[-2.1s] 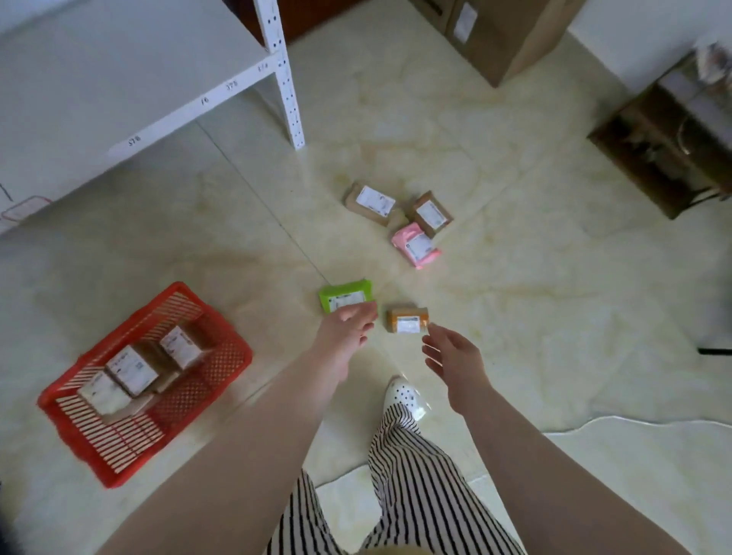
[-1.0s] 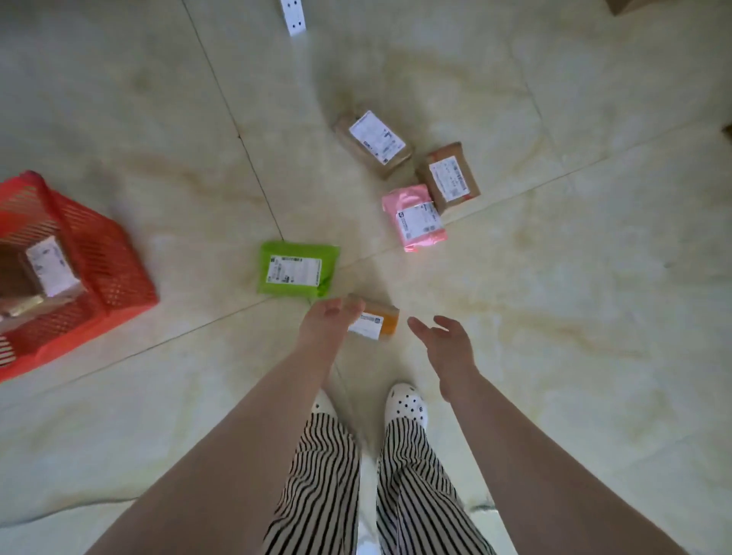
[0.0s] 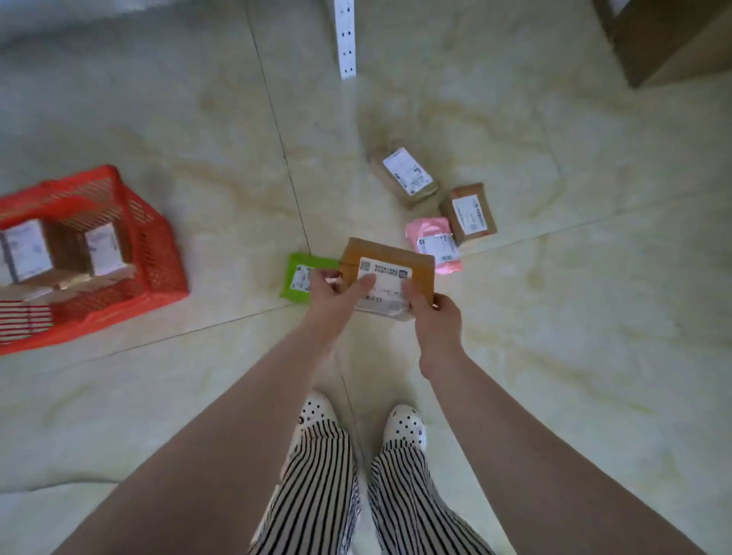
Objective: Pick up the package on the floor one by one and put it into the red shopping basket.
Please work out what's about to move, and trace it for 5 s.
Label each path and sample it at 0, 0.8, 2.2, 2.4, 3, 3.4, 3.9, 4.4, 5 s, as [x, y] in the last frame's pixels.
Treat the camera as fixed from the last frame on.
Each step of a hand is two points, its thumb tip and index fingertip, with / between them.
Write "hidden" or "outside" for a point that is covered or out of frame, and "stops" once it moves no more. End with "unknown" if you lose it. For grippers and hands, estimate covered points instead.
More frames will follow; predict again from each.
small orange-brown cardboard box: [387, 278] [70, 217] [32, 231] [59, 235] [86, 236] [72, 234] stops
left hand: [375, 278]/[343, 277] outside/[45, 230] [8, 243]/[29, 255] [23, 237]/[56, 258] [59, 244]/[75, 265] [43, 237]/[76, 267] outside outside [457, 52]/[470, 37]
right hand: [408, 282]/[411, 296] [35, 176]/[74, 157] [2, 235]/[53, 229] [41, 239]/[75, 233] [69, 237]/[88, 230] [59, 224]/[86, 224] outside outside/[16, 67] outside/[730, 24]

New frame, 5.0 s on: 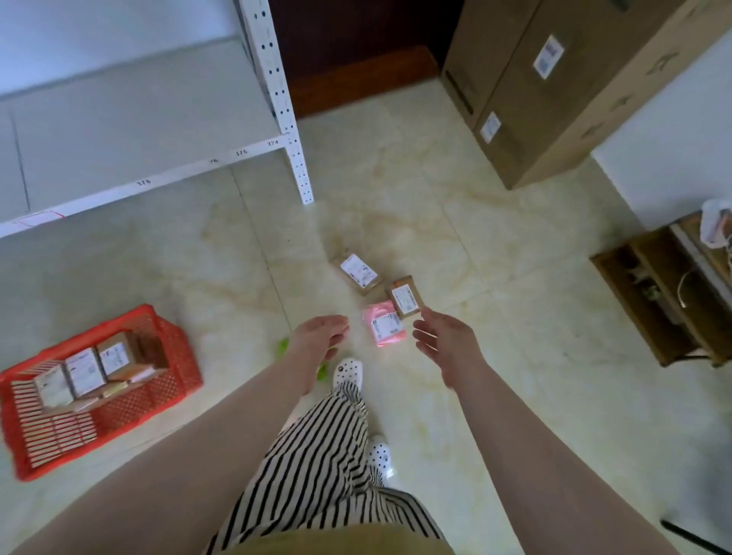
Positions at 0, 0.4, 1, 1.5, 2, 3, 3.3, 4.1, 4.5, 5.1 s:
long flat cardboard box: [357, 271] [357, 271] [355, 271] [355, 278] [356, 244] [213, 341] [101, 422] outside outside [93, 416]
left hand: [343, 325]/[347, 322] [352, 233]/[346, 235] [348, 254]/[333, 249] [348, 258]/[334, 261] [349, 230]/[312, 223] [153, 368]/[161, 370] outside outside outside [64, 432]/[55, 428]
right hand: [419, 311]/[419, 319] [406, 230]/[407, 237] [363, 264]/[366, 270] [365, 271]/[366, 276] [379, 223]/[386, 210] [207, 358]/[234, 340] [70, 448]/[106, 420] outside outside [75, 421]/[97, 419]

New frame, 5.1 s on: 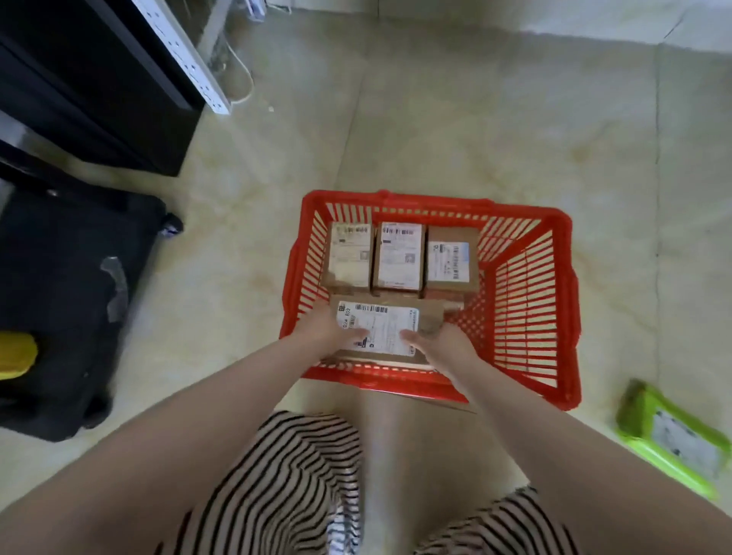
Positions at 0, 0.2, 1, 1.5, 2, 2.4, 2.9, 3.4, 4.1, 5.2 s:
left hand: [369, 336]/[344, 315] [366, 333]/[332, 309] [367, 332]/[340, 305] [368, 332]/[355, 315] [360, 316]/[341, 308] [407, 298]/[399, 304] outside unknown
right hand: [398, 333]/[410, 344] [387, 338]/[408, 339] [393, 340]/[405, 347] [393, 338]/[405, 337] [397, 329]/[419, 332] [433, 328]/[444, 339] outside unknown

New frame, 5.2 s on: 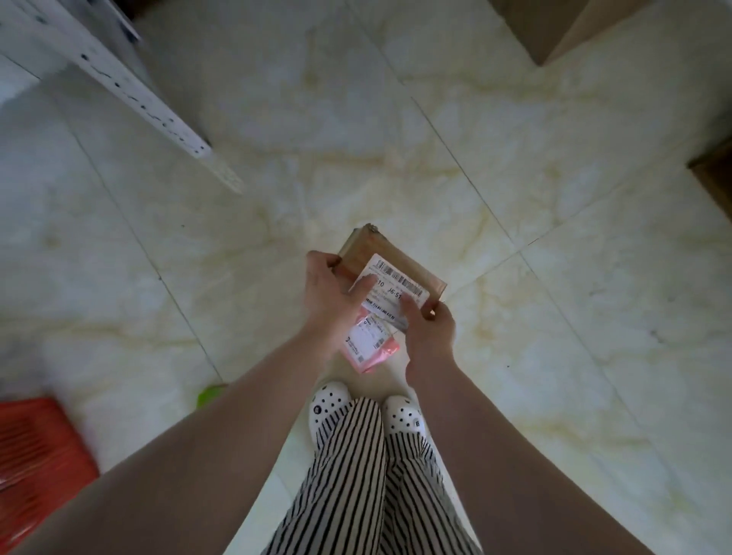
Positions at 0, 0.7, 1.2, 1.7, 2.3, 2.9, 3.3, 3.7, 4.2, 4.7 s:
brown taped cardboard box: [389, 278] [97, 411] outside outside outside outside outside outside stops
left hand: [371, 277]/[338, 264] outside outside outside outside outside outside outside outside unknown
right hand: [408, 296]/[413, 299] [92, 453]/[142, 390] outside outside outside outside outside outside outside unknown

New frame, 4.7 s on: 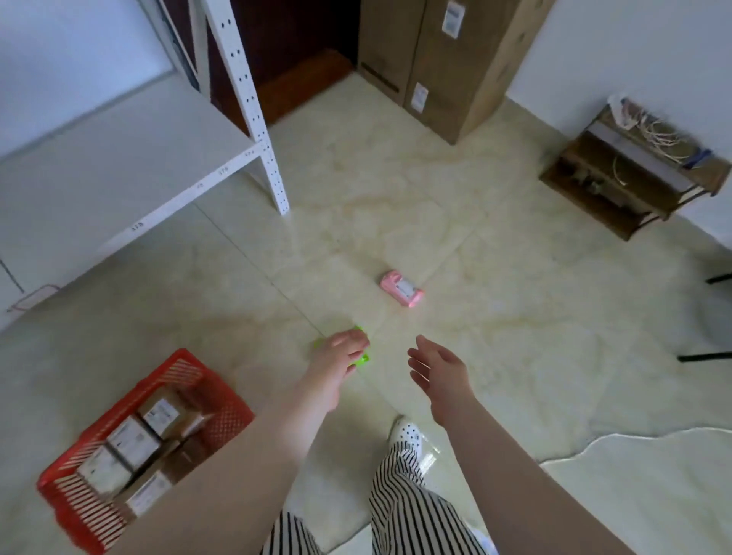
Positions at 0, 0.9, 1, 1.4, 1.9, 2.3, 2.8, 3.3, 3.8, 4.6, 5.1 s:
pink mailer package: [401, 288] [401, 288] [401, 288] [401, 288] [399, 256] [387, 220] [306, 289] [176, 436] [160, 452] [189, 449] [193, 449]
left hand: [365, 340]/[367, 335] [421, 223]/[403, 231] [415, 232]/[392, 239] [397, 277]/[376, 275] [397, 252]/[383, 256] [385, 220]/[373, 223] [300, 301]/[294, 305] [144, 454]/[156, 462] [130, 481]/[137, 489] [171, 456]/[122, 490] [177, 457]/[124, 486]
right hand: [415, 340]/[414, 346] [446, 237]/[449, 248] [435, 246]/[443, 258] [413, 290]/[419, 303] [413, 256]/[414, 251] [406, 222]/[402, 218] [317, 281]/[318, 284] [184, 428]/[187, 428] [164, 446]/[168, 442] [197, 440]/[201, 440] [204, 432]/[215, 438]

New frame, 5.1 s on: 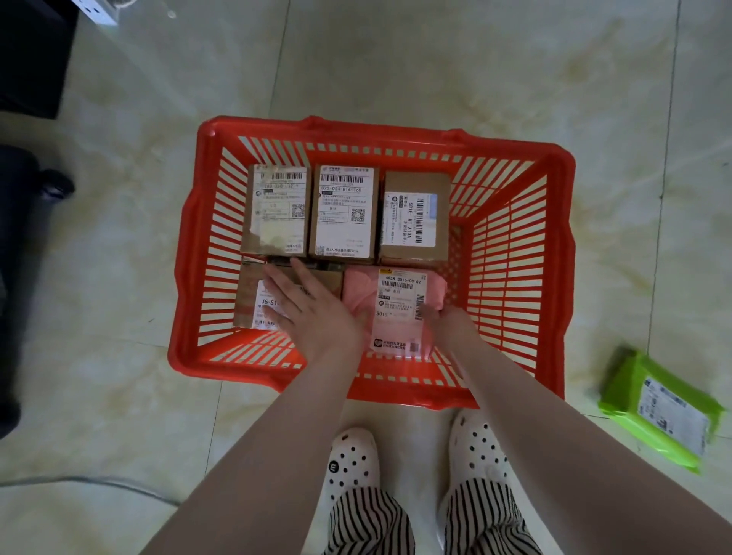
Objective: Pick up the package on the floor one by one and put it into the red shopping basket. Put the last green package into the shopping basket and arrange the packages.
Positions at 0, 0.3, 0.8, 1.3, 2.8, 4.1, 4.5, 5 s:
green mailer package: [663, 410] [663, 410] [663, 410] [663, 410] hidden hidden hidden [398, 337]
left hand: [369, 299]/[287, 259] [369, 300]/[284, 261] [460, 323]/[334, 275] outside unknown
right hand: [423, 304]/[424, 327] [420, 313]/[427, 327] [529, 347]/[518, 356] outside unknown

